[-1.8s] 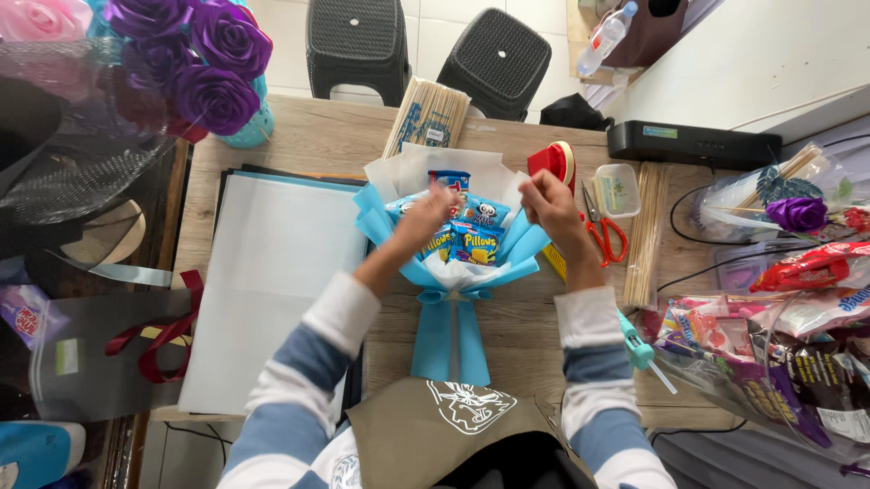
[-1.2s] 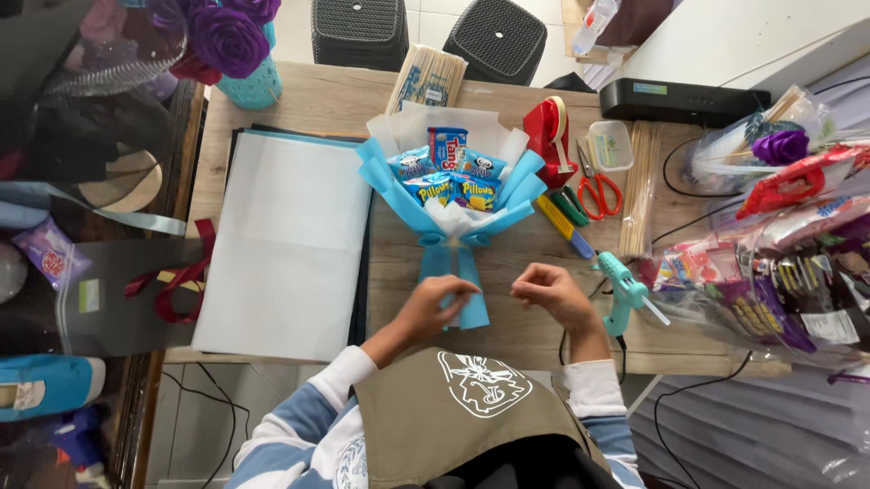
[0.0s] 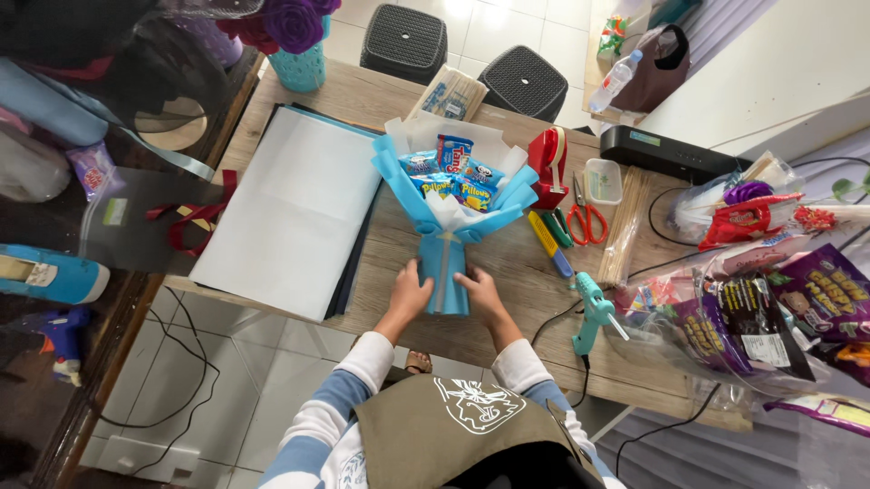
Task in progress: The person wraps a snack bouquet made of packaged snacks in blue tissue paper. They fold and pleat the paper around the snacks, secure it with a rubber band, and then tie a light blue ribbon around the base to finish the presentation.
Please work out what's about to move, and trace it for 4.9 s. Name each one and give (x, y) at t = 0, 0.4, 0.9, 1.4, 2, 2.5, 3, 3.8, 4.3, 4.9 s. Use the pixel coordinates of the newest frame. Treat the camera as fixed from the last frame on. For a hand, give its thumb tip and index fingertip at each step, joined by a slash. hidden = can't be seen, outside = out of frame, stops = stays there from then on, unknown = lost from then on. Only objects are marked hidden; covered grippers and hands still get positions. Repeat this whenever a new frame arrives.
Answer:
light blue satin ribbon: (170, 153) (170, 153) (170, 153) (155, 151) (184, 150) (289, 212) (312, 234) (297, 229) (304, 227) (323, 231)
left hand: (430, 279)/(419, 258) (460, 289)/(460, 245) (315, 269)/(324, 263) (212, 266)/(218, 254) (247, 217)/(241, 207) (380, 249)/(387, 242) (361, 245)/(358, 243) (421, 275)/(417, 284) (466, 282)/(466, 282) (481, 295)/(481, 293)
right hand: (450, 273)/(457, 261) (455, 264)/(453, 256) (331, 263)/(331, 261) (222, 198)/(194, 174) (261, 187)/(266, 174) (453, 277)/(443, 265) (582, 303)/(575, 294) (504, 296)/(504, 289) (491, 282)/(492, 278) (573, 324)/(589, 324)

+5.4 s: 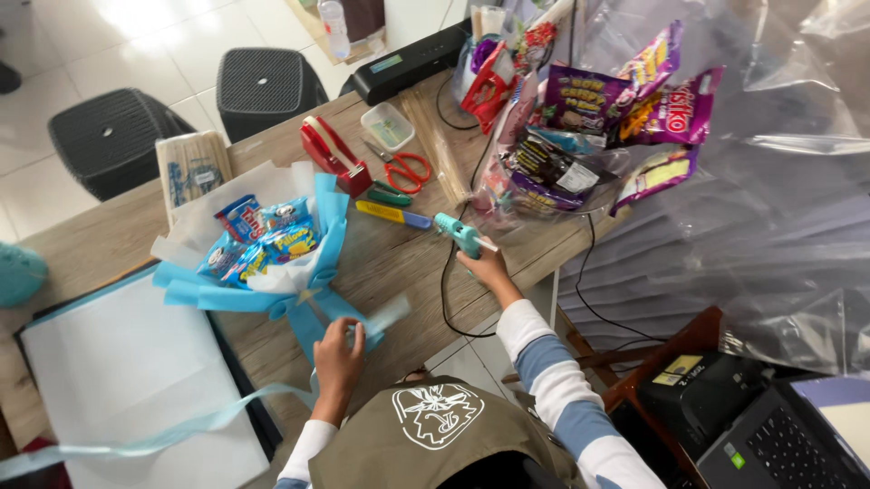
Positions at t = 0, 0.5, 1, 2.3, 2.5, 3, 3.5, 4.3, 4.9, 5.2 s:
light blue satin ribbon: (190, 429) (165, 429) (155, 449) (162, 441) (180, 429) (180, 431) (161, 448) (175, 435) (163, 439) (171, 433)
mint green glue gun: (464, 236) (349, 287) (317, 298) (439, 248) (470, 236) (454, 233) (461, 239) stops
left hand: (359, 327)/(358, 326) (343, 357)/(329, 331) (348, 364)/(330, 340) (350, 357)/(330, 337) (340, 354)/(323, 332) (340, 356)/(320, 333) (347, 386)/(345, 365) (338, 411)/(328, 411) (300, 409)/(301, 403) (317, 407)/(302, 384)
right hand: (455, 254)/(472, 242) (351, 305)/(359, 306) (320, 311)/(337, 320) (418, 263)/(433, 259) (460, 251)/(472, 237) (467, 275)/(478, 266) (349, 337)/(349, 318) (412, 342)/(405, 339) (392, 299)/(391, 300) (369, 315)/(372, 317)

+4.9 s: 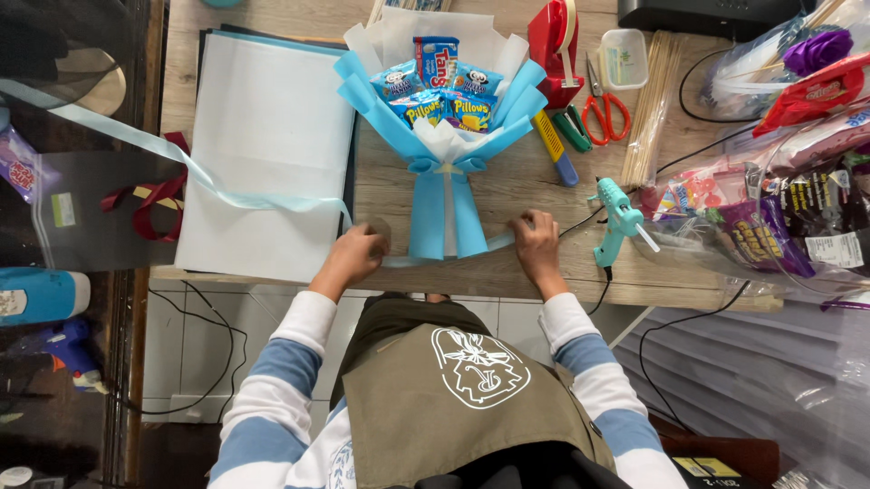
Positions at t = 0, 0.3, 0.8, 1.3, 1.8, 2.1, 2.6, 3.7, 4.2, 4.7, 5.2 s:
blue-wrapped snack bouquet: (443, 132) (443, 132) (444, 125) (433, 70) (440, 67) (440, 67) (440, 67) (455, 152) (454, 171) (454, 172) (455, 112)
light blue satin ribbon: (272, 202) (279, 202) (269, 202) (269, 202) (269, 202) (279, 194) (280, 168) stops
left hand: (380, 258)/(383, 254) (392, 266)/(393, 239) (425, 221)/(416, 198) (427, 176)/(414, 146) (395, 235)/(398, 215) (373, 252)/(382, 250) (398, 188)/(404, 179) (442, 243)/(429, 221) (440, 263)/(427, 239) (447, 263)/(422, 218) (443, 236)/(424, 191)
right hand: (515, 224)/(513, 226) (490, 224)/(488, 228) (459, 221)/(462, 199) (459, 173)/(460, 152) (507, 235)/(508, 225) (518, 243)/(520, 236) (509, 168)/(512, 164) (467, 242)/(474, 228) (464, 260)/(469, 243) (479, 243)/(494, 223) (471, 214)/(481, 207)

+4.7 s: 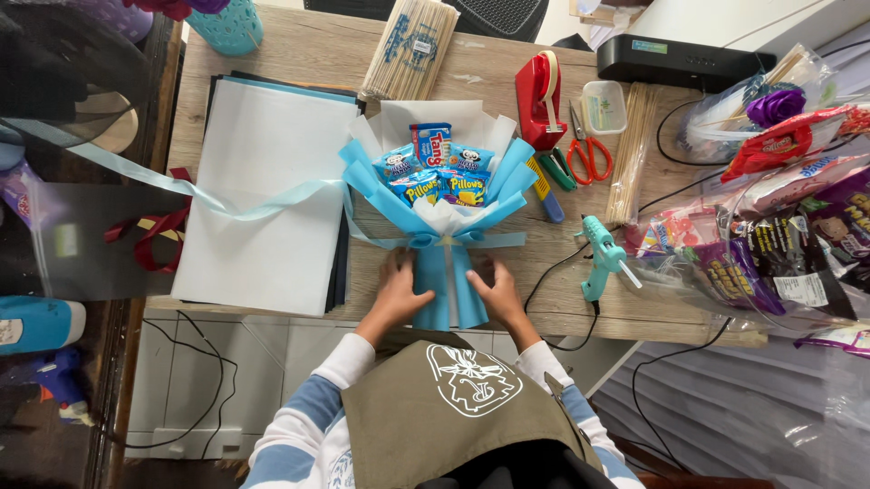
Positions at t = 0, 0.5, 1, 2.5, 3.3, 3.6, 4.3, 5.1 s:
blue-wrapped snack bouquet: (440, 206) (440, 152) stops
light blue satin ribbon: (283, 201) (283, 201) (287, 185) stops
left hand: (436, 292)/(413, 249) (433, 266)/(415, 223) (426, 249)/(447, 218) (438, 232)/(441, 220) (449, 234)/(447, 205) (450, 235)/(448, 205) (450, 237)/(447, 206) (452, 224)/(446, 190)
right hand: (467, 273)/(482, 254) (460, 245)/(470, 238) (497, 214)/(512, 202) (451, 208)/(455, 203) (458, 207)/(458, 200) (455, 203)/(456, 202) (454, 205)/(458, 206) (451, 195)/(455, 197)

